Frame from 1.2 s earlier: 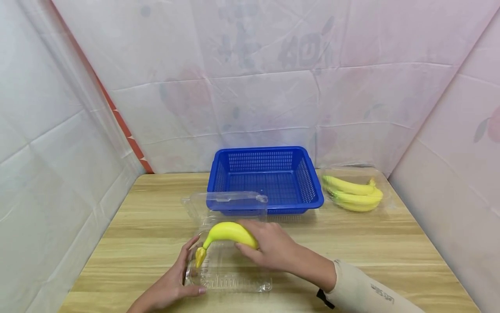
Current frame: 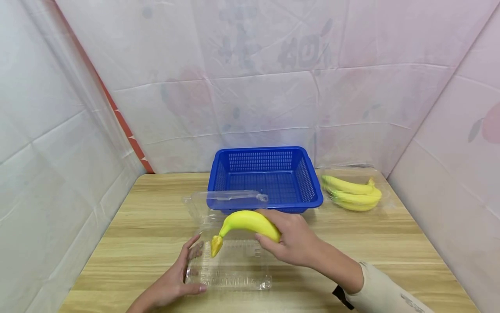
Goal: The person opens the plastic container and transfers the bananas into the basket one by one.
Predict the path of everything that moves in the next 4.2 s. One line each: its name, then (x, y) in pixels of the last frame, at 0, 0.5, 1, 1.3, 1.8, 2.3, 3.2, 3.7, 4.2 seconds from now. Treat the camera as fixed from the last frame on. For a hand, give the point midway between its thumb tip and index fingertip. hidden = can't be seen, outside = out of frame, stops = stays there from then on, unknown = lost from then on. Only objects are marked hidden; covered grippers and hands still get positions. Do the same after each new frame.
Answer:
bunch of yellow bananas: (251, 223) (264, 215) (274, 208) (281, 209) (296, 199) (297, 188) (294, 179) (291, 169) (283, 166)
right hand: (259, 230) (274, 220) (285, 212) (290, 213) (307, 201) (310, 188) (306, 177) (301, 169) (292, 169)

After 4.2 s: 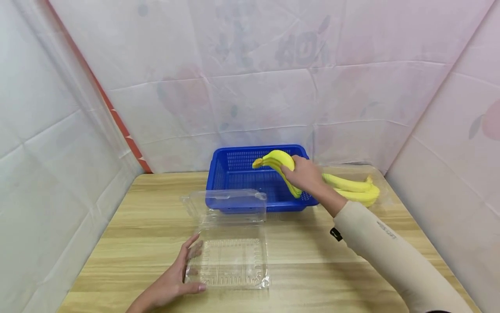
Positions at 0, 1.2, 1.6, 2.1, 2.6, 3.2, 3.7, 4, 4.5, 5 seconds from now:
bunch of yellow bananas: (282, 164) (282, 172) stops
right hand: (291, 167) (288, 178) (290, 174) (289, 171) (289, 176) (284, 163) (283, 208) (274, 235) (263, 244) (264, 243)

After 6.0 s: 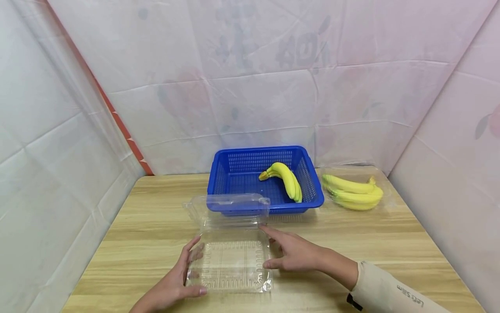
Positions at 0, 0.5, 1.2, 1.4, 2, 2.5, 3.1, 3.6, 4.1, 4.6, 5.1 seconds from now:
clear plastic clamshell container: (230, 245) (230, 245) (225, 244) (224, 244) (216, 244) (206, 244) (195, 245) (183, 244) (174, 236) (174, 231) (173, 228)
left hand: (205, 263) (205, 263) (203, 263) (201, 263) (192, 263) (184, 262) (174, 257) (162, 254) (152, 248) (149, 241) (147, 237)
right hand: (265, 246) (265, 246) (262, 249) (260, 248) (253, 248) (242, 246) (229, 246) (217, 246) (206, 240) (203, 234) (202, 231)

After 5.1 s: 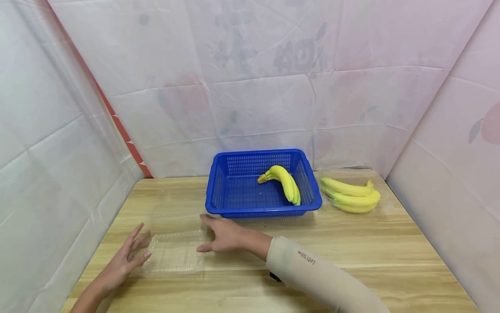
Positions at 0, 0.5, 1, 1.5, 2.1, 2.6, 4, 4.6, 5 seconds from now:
clear plastic clamshell container: (172, 230) (173, 229) (174, 227) (172, 222) (170, 217) (171, 217) (172, 209) stops
left hand: (146, 239) (143, 237) (144, 239) (145, 231) (146, 226) (146, 225) (153, 231) (178, 250) (221, 253)
right hand: (201, 234) (210, 238) (207, 241) (206, 235) (203, 230) (202, 230) (206, 234) (237, 251) (276, 248)

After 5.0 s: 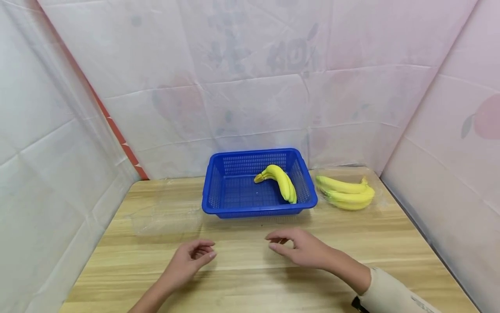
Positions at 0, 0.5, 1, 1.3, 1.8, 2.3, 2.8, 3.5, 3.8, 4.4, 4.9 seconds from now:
clear plastic container with bananas: (348, 190) (348, 190) (348, 190) (348, 190) (348, 190) (349, 189) (348, 190) (348, 193) (347, 196) (348, 199) (349, 206)
left hand: (218, 252) (240, 258) (238, 256) (237, 251) (242, 252) (249, 249) (281, 238) (320, 216) (328, 204) (328, 199) (329, 198)
right hand: (272, 246) (316, 247) (328, 224) (350, 202) (378, 178) (377, 179) (377, 181) (378, 183) (379, 185) (380, 189) (381, 194)

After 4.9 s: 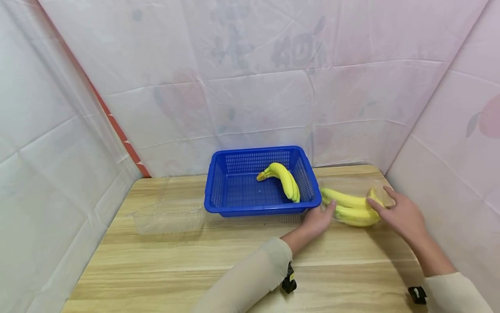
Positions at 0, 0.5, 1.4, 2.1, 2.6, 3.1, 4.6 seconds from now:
clear plastic container with bananas: (354, 205) (356, 210) (360, 227) (349, 241) (328, 244) (308, 244) (304, 241)
left hand: (333, 197) (337, 202) (342, 225) (329, 241) (304, 241) (283, 245) (280, 246)
right hand: (387, 193) (392, 189) (390, 201) (376, 212) (354, 217) (334, 221) (331, 218)

